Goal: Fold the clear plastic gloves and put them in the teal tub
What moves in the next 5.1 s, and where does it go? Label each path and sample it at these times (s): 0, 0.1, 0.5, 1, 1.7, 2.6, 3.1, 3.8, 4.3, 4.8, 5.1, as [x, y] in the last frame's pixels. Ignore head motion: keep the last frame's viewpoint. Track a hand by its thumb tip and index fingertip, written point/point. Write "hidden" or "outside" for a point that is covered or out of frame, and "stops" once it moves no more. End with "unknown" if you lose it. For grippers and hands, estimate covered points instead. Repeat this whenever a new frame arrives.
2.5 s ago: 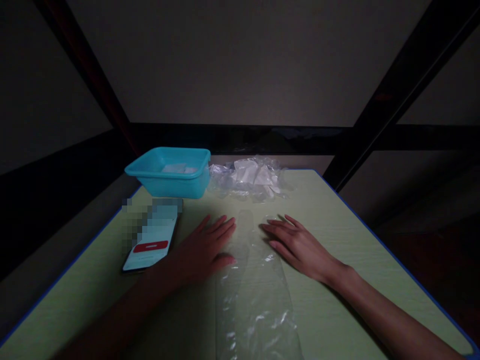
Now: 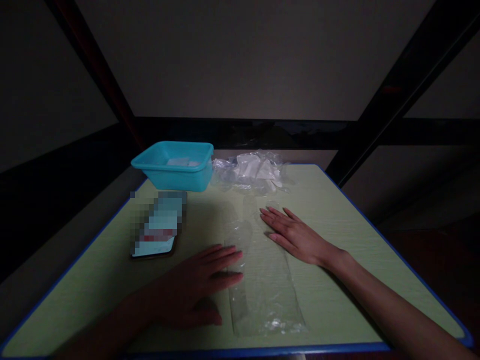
clear plastic glove: [263, 275] [263, 275] [263, 275] [263, 275] [263, 275] [263, 275] [263, 275] [258, 277] [258, 264] [259, 269] [259, 269]
left hand: [223, 331]/[247, 280] [222, 336]/[248, 282] outside/[246, 300] outside/[245, 307] outside/[244, 309] outside/[240, 354] [225, 275]/[234, 272] [223, 268]/[233, 269] [223, 290]/[235, 260] [228, 263]/[236, 264] [228, 264]/[236, 262]

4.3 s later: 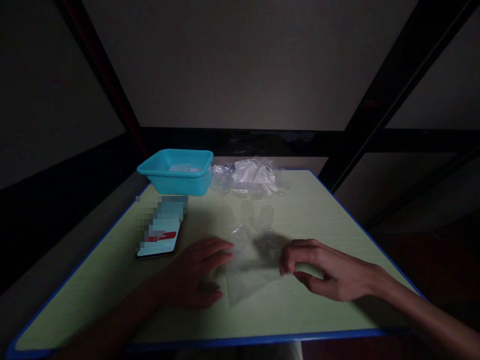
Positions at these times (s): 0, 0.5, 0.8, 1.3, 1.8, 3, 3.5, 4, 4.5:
clear plastic glove: [255, 258] [256, 263] [256, 264] [254, 260] [254, 234] [249, 226] stops
left hand: [223, 286]/[234, 258] [228, 260]/[235, 262] [228, 261]/[235, 260] [229, 261]/[236, 263] [230, 247]/[225, 259] [229, 233]/[223, 221] [229, 245]/[222, 212] [227, 239]/[222, 212] [229, 235]/[225, 214]
right hand: [298, 275]/[289, 283] [303, 326]/[286, 294] [297, 301]/[279, 269] [286, 267]/[270, 258] [277, 238]/[280, 252] [271, 230]/[273, 234] [271, 229]/[272, 235] [272, 230]/[272, 230] [271, 227]/[270, 218]

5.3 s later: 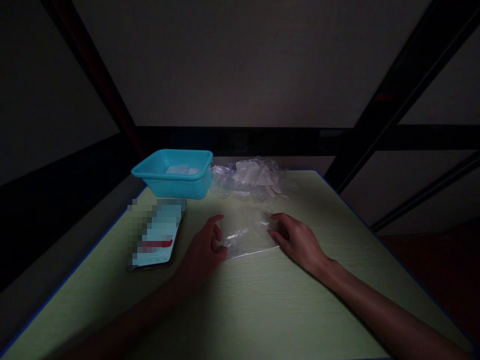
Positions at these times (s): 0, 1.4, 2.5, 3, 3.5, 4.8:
left hand: [223, 248]/[225, 221] [241, 256]/[241, 226] [236, 259]/[243, 257] [236, 259]/[242, 257] [237, 259]/[244, 254] [227, 245]/[234, 248]
right hand: [273, 231]/[270, 222] [258, 256]/[255, 220] [275, 249]/[267, 250] [279, 246]/[267, 246] [278, 242]/[271, 246] [282, 232]/[274, 234]

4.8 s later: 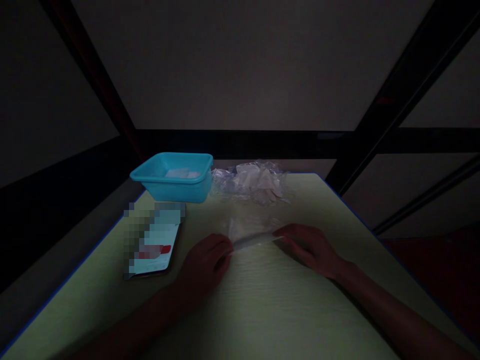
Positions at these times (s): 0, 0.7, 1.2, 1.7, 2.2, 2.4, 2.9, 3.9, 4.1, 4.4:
clear plastic glove: [252, 231] [248, 275] [249, 268] [247, 269] [245, 287] [241, 282] [236, 279] [239, 268] [239, 269] [242, 265]
left hand: [227, 252]/[234, 254] [221, 238]/[216, 236] [227, 238]/[221, 234] [223, 255]/[227, 225] [223, 268]/[233, 228] [222, 255]/[225, 223] [217, 253]/[216, 217] [217, 229]/[214, 213] [216, 229]/[215, 215] [217, 233]/[222, 221]
right hand: [284, 238]/[275, 240] [284, 237]/[288, 242] [271, 239]/[267, 225] [272, 246]/[267, 243] [270, 253]/[268, 256] [268, 254]/[265, 260] [271, 259]/[269, 269] [265, 275]/[248, 242] [267, 270]/[251, 241] [268, 261]/[254, 238]

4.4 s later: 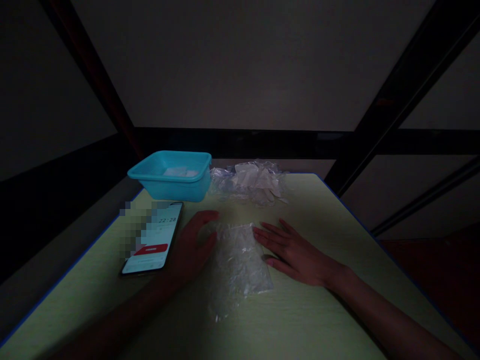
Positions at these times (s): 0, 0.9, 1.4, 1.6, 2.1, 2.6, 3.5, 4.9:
left hand: [215, 232]/[219, 220] [258, 335]/[277, 284] unknown
right hand: [265, 260]/[251, 237] [270, 252]/[252, 240] [268, 248]/[255, 244] [265, 246]/[252, 237] [264, 248]/[252, 230] [275, 294]/[267, 287] [274, 296]/[271, 294] [267, 289]/[269, 294]

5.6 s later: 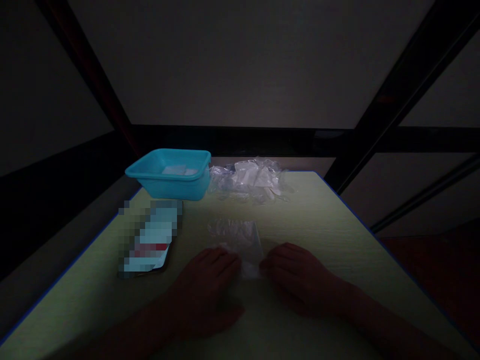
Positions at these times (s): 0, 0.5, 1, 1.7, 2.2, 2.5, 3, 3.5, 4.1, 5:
clear plastic glove: [239, 251] [241, 251] [242, 251] [242, 239] [240, 236] [240, 238] [243, 244] stops
left hand: [238, 301]/[244, 269] [231, 271]/[243, 265] [231, 274]/[243, 268] [214, 252]/[221, 237] [213, 243]/[215, 225] [212, 245]/[214, 223] [219, 228]/[220, 216] [223, 224]/[225, 207] [220, 227]/[226, 211] [271, 270]/[262, 233]
right hand: [271, 279]/[265, 282] [264, 273]/[255, 266] [264, 264]/[259, 266] [268, 243]/[272, 256] [267, 234]/[270, 242] [268, 236]/[260, 227] [267, 237]/[261, 224] [268, 237]/[261, 223] [268, 231]/[261, 218] [267, 230]/[260, 218]

